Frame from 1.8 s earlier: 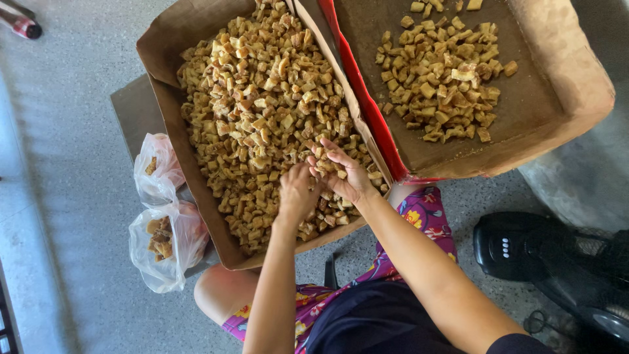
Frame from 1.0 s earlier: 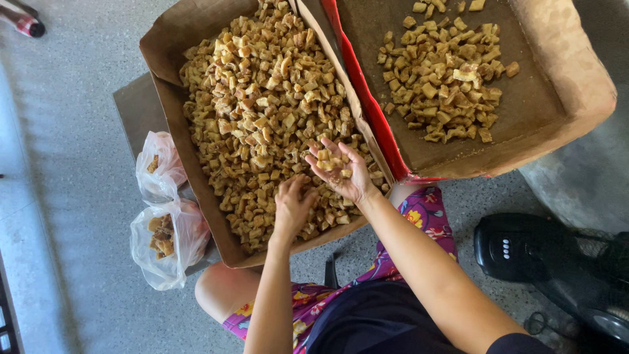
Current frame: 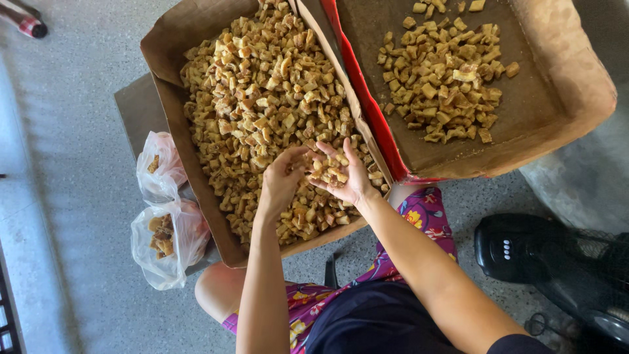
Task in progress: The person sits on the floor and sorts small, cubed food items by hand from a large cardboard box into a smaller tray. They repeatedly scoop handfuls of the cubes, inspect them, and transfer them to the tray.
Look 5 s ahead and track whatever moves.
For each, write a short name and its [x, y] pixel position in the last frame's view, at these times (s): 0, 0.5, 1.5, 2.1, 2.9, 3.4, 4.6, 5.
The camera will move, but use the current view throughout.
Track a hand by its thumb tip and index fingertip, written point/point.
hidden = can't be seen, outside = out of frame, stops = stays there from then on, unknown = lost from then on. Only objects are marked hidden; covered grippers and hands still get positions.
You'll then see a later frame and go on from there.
left hand: [300, 167]/[306, 151] [308, 169]/[331, 146] [321, 221]/[317, 204] [317, 159]/[334, 144] [335, 173]/[325, 163] [318, 168]/[322, 167] [340, 205]/[310, 180] [335, 208]/[308, 179]
right hand: [348, 140]/[319, 143] [345, 143]/[322, 149] [351, 138]/[332, 139] [356, 139]/[324, 139] [350, 140]/[323, 139] [353, 139]/[321, 142] outside/[483, 13] [334, 144]/[329, 146]

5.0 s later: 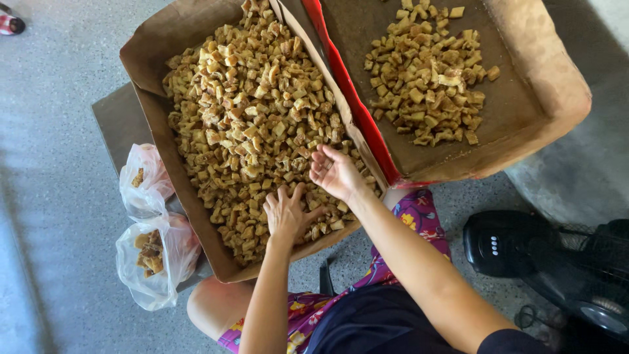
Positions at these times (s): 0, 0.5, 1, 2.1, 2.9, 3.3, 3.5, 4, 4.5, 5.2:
handful of golden food cubes: hidden hidden [322, 164] [322, 171] [316, 180] [315, 184] [317, 174] [319, 168] [364, 129] hidden
left hand: [327, 210]/[298, 183] [313, 215]/[300, 196] [311, 155]/[316, 152] [308, 189]/[306, 169] [296, 173]/[300, 171] [298, 177]/[298, 174] [298, 175]/[302, 170] [301, 173]/[297, 163] [349, 215]/[330, 182] [364, 205]/[351, 184]
right hand: [324, 147]/[319, 149] [331, 150]/[324, 150] [335, 145]/[309, 149] [337, 144]/[308, 146] [313, 160]/[302, 167] [309, 167]/[303, 175] [317, 157]/[307, 161] [331, 147]/[310, 153] [373, 106]/[367, 116] [361, 125]/[354, 122]

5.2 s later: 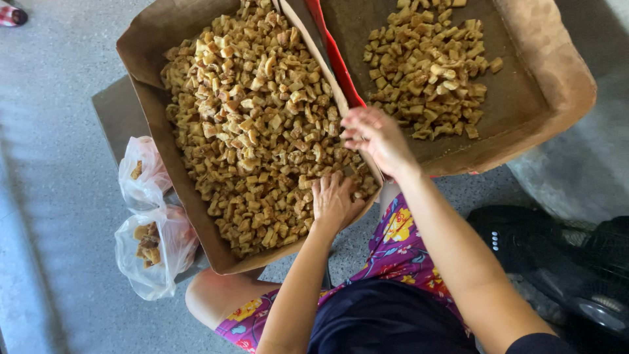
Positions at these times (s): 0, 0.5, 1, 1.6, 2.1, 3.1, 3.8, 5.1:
handful of golden food cubes: hidden hidden hidden [303, 169] [328, 164] [311, 167] [308, 176] [316, 174]
left hand: [360, 201]/[347, 180] [341, 215]/[320, 190] [271, 197]/[268, 184] [284, 181]/[281, 158] [317, 219]/[306, 193] [285, 173]/[284, 159] [285, 175]/[286, 163] [126, 262]/[114, 256]
right hand: [355, 120]/[348, 118] [363, 194]/[333, 180] [294, 180]/[287, 173] [319, 149]/[297, 156] [333, 143]/[320, 148] [322, 146]/[301, 151] [306, 164]/[299, 158] [327, 144]/[305, 151]

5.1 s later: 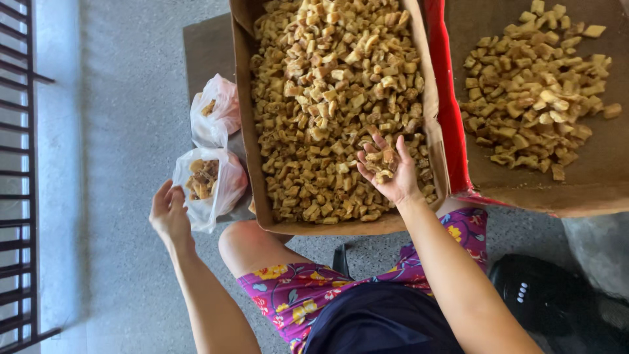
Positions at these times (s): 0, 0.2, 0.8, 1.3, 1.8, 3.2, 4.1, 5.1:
handful of golden food cubes: [381, 163] [383, 162] [382, 162] [379, 159] [367, 172] [380, 162] [390, 159] [377, 158]
left hand: [178, 191]/[168, 182] [184, 181]/[172, 171] [375, 150]/[383, 154] [371, 173]/[372, 165] [347, 154]/[349, 166] [370, 168]/[370, 152] [360, 171]/[342, 137] [363, 143]/[366, 138]
right hand: [403, 136]/[378, 138] [406, 135]/[377, 133] [406, 139]/[369, 135] [408, 139]/[373, 134] [366, 156]/[357, 155] [394, 140]/[368, 136] [416, 139]/[389, 141] [409, 139]/[380, 134]

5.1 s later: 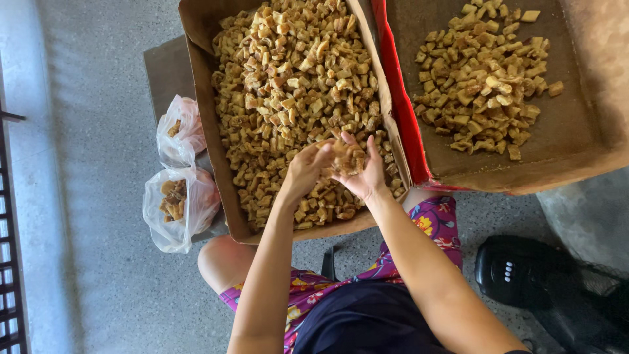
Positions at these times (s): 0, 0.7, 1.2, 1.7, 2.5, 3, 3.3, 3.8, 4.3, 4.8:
handful of golden food cubes: [345, 158] [346, 166] [349, 163] [350, 161] [363, 147] [495, 68] hidden hidden hidden hidden
handful of golden food cubes: hidden hidden hidden hidden hidden hidden hidden [337, 163] [345, 162] [370, 156]
left hand: [327, 146]/[332, 140] [331, 147]/[336, 137] [324, 167]/[331, 163] [340, 176]/[326, 151] [363, 211]/[343, 176] [359, 214]/[342, 181] [331, 196]/[329, 186] [317, 141]/[331, 144] [333, 140]/[342, 130] [346, 167]/[339, 139]
right hand: [373, 136]/[344, 135] [364, 143]/[340, 141] [376, 139]/[344, 137] [381, 140]/[346, 138] [387, 121]/[365, 119] [547, 23]/[530, 37] [420, 87]/[414, 91] [367, 135]/[336, 135] [367, 137]/[337, 137] [375, 142]/[373, 127]

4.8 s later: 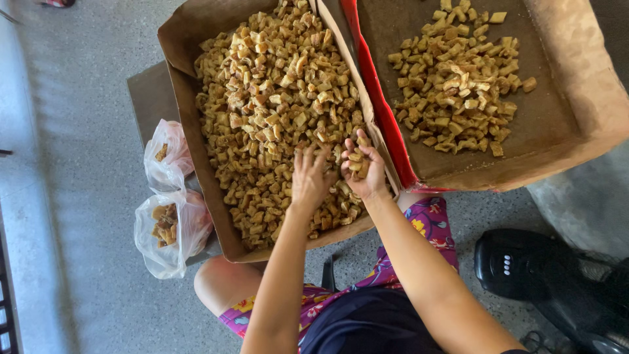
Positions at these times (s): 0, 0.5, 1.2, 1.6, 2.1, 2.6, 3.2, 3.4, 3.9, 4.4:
handful of golden food cubes: [358, 160] [351, 159] [347, 162] [343, 165] [353, 163] [349, 161] [344, 163] stops
left hand: [335, 173]/[326, 146] [335, 192]/[325, 171] [316, 167]/[317, 159] [327, 159]/[345, 140] [293, 143]/[301, 129] [311, 189]/[303, 174] [312, 148]/[317, 144] [296, 144]/[315, 144] [312, 155]/[317, 151] [305, 146]/[317, 152]
right hand: [361, 146]/[358, 132] [361, 144]/[350, 131] [370, 137]/[345, 136] [365, 140]/[334, 140] [366, 141]/[351, 144] [366, 141]/[349, 141] [363, 138]/[339, 140] [366, 137]/[338, 139] [367, 137]/[336, 137] [358, 140]/[340, 145]

